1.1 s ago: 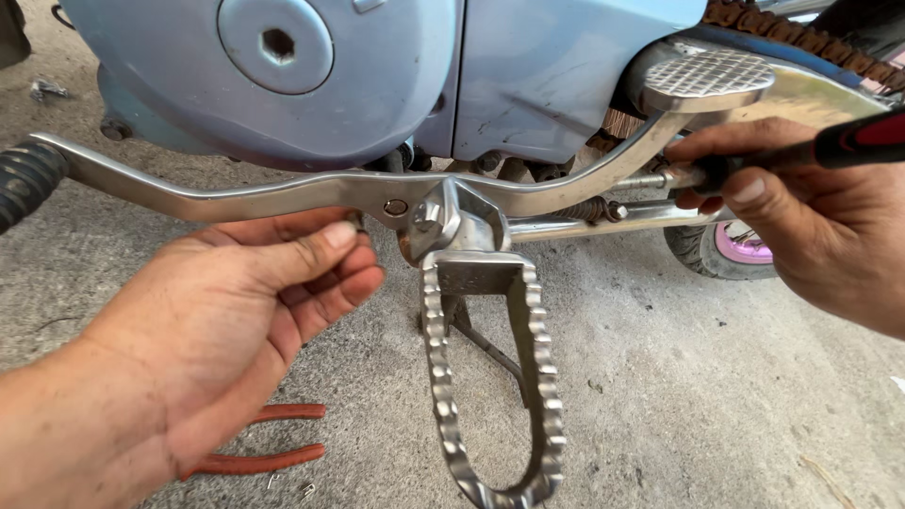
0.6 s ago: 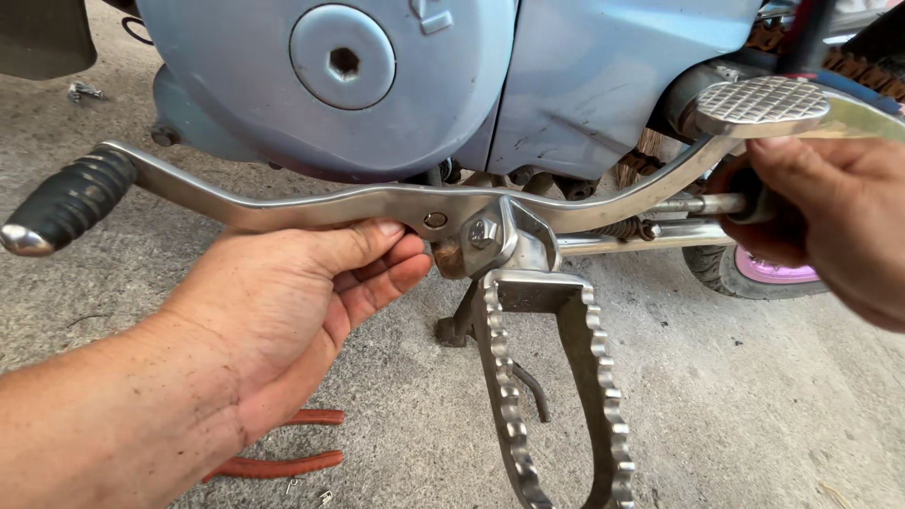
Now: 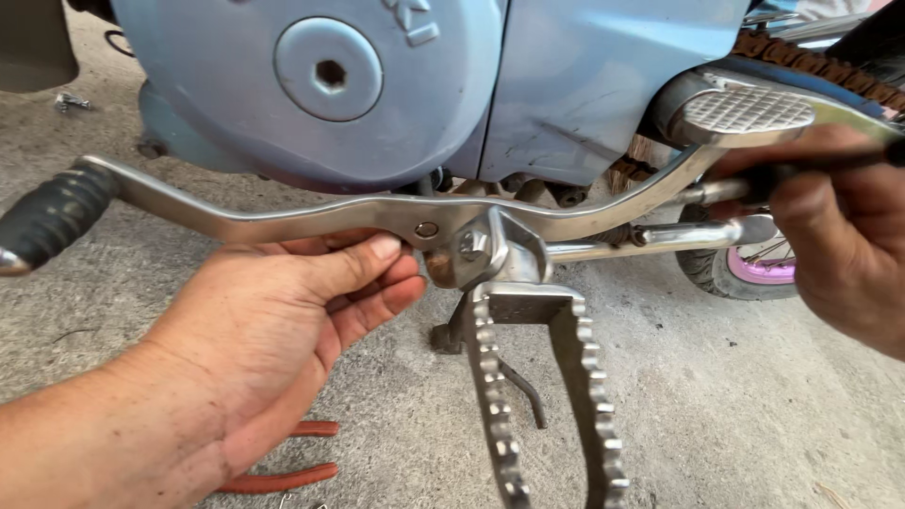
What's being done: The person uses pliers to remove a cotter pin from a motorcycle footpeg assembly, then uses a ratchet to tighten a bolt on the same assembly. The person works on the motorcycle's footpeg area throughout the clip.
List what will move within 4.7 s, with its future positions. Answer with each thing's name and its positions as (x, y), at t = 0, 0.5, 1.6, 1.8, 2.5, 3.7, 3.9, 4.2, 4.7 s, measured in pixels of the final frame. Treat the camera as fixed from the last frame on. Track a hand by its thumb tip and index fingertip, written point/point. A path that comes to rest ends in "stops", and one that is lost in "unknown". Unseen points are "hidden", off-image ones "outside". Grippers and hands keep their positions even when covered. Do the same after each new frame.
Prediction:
ratchet wrench with red and black handle: (806, 167) (808, 144) (816, 143) (778, 146) (791, 141) (844, 168) (792, 132) (836, 149) (764, 149)
left hand: (377, 239)/(397, 252) (368, 234)/(391, 250) (378, 227)/(396, 238) (374, 226)/(391, 235) (375, 230)/(391, 248) (369, 220)/(387, 242) (372, 218)/(389, 236) (372, 218)/(389, 235) (371, 227)/(388, 244)
right hand: (794, 196)/(735, 180) (767, 176)/(722, 213) (768, 163)/(731, 189) (767, 154)/(727, 208) (764, 153)/(715, 202) (775, 200)/(729, 185) (756, 147)/(703, 204) (768, 167)/(726, 168) (756, 167)/(707, 223)

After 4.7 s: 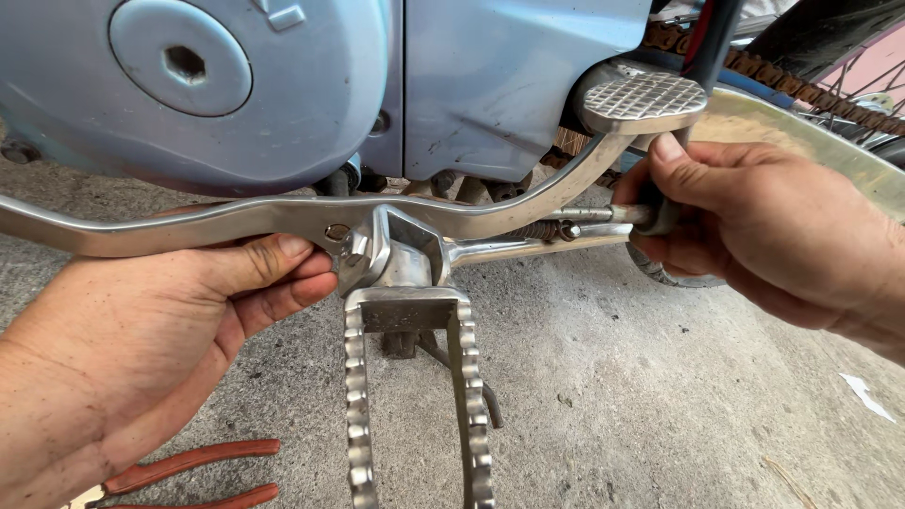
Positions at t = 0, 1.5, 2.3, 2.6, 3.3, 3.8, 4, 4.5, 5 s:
ratchet wrench with red and black handle: (682, 139) (719, 140) (723, 147) (729, 146) (733, 123) (753, 175) (754, 154) (734, 138) (694, 141)
left hand: (283, 234)/(306, 251) (266, 232)/(300, 252) (271, 235)/(301, 257) (282, 245)/(304, 257) (298, 237)/(317, 235) (286, 241)/(308, 251) (299, 230)/(317, 242) stops
right hand: (675, 157)/(636, 213) (683, 182)/(640, 213) (681, 187)/(646, 211) (690, 183)/(652, 204) (697, 164)/(656, 198) (679, 191)/(649, 172) (696, 181)/(655, 164) (663, 180)/(638, 190) (680, 170)/(651, 228)

